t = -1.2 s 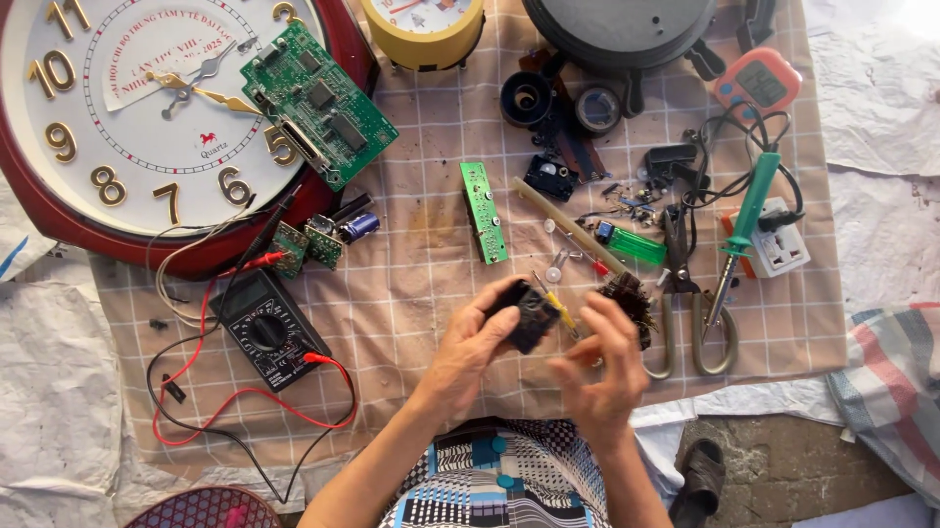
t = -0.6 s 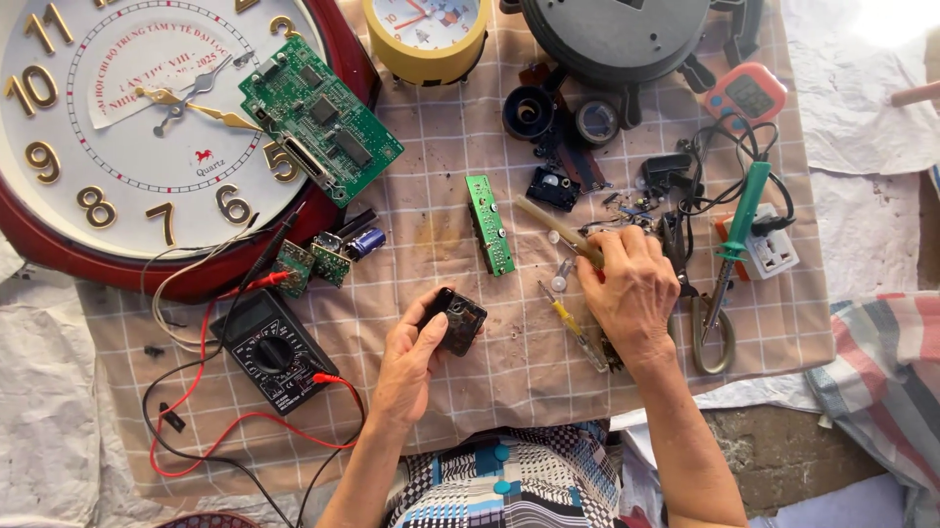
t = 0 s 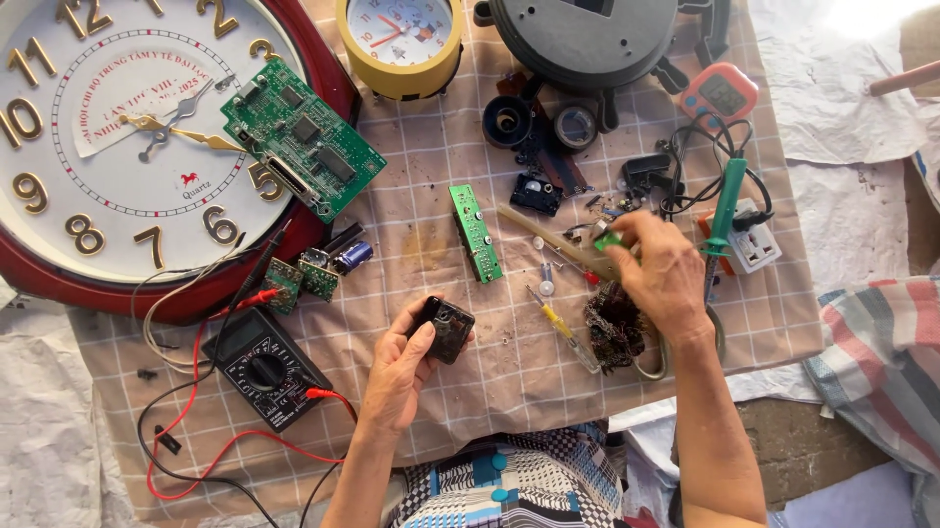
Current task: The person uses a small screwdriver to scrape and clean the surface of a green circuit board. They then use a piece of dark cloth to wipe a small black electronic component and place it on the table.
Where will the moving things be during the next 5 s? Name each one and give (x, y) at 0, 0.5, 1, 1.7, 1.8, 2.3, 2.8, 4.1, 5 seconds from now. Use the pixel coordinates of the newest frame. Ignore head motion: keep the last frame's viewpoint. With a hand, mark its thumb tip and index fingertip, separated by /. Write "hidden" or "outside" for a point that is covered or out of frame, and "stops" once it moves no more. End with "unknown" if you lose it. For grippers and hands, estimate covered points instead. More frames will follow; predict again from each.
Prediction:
black square clock movement: (445, 330) (443, 325) (445, 324) (445, 325) (445, 325) (444, 324) (444, 324) (437, 338) (556, 258)
green lighter: (608, 241) (617, 158) (609, 169) stops
translucent glue stick: (555, 241) (555, 241) (555, 243) (645, 199) (648, 221) stops
small yellow screwdriver: (562, 327) (562, 327) (562, 327) (562, 327) (562, 327) (562, 327) (521, 280) (513, 316) (513, 316)
left hand: (429, 327)/(439, 297) (429, 325)/(437, 295) (431, 323)/(439, 293) (431, 323)/(439, 293) (431, 323)/(439, 293) (429, 324)/(437, 295) (432, 322)/(440, 292) (428, 338)/(433, 307) (562, 252)/(558, 223)
right hand: (606, 239)/(617, 231) (624, 167)/(635, 162) (575, 270)/(586, 270) (615, 243)/(617, 224) (551, 268)/(548, 240) (610, 237)/(612, 231) (497, 315)/(511, 304) (556, 270)/(553, 251) (615, 244)/(613, 234)

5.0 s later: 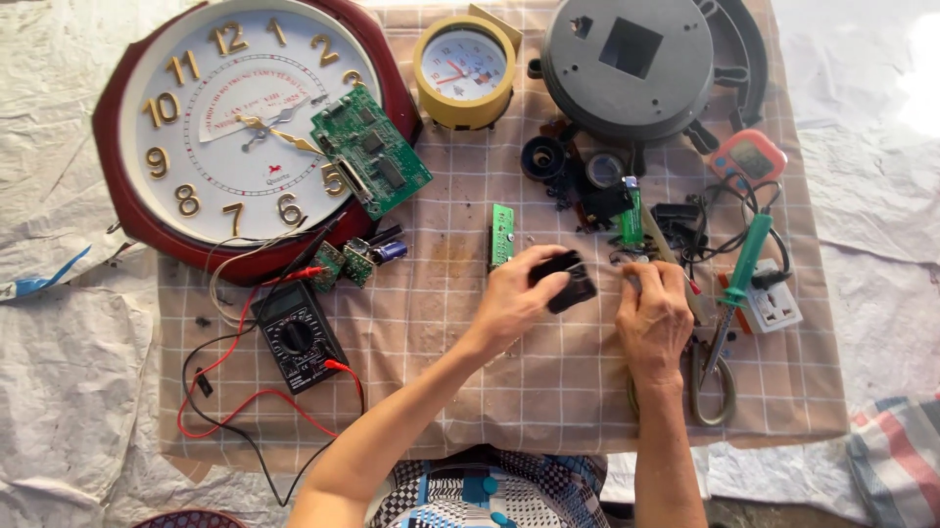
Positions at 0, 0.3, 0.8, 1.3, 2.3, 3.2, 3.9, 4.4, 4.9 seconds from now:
black square clock movement: (564, 280) (594, 263) (587, 271) stops
large green circuit board: (370, 151) (370, 151) (370, 151) (370, 151) (381, 208) (364, 279) (385, 308) (398, 306) (423, 289)
left hand: (570, 276)/(571, 250) (597, 263)/(590, 235) (351, 207)/(327, 187) (331, 211)/(319, 195) (341, 229)/(343, 191) (348, 258)/(412, 237) (377, 289)/(446, 257) (389, 310)/(459, 267) (409, 285)/(422, 252)

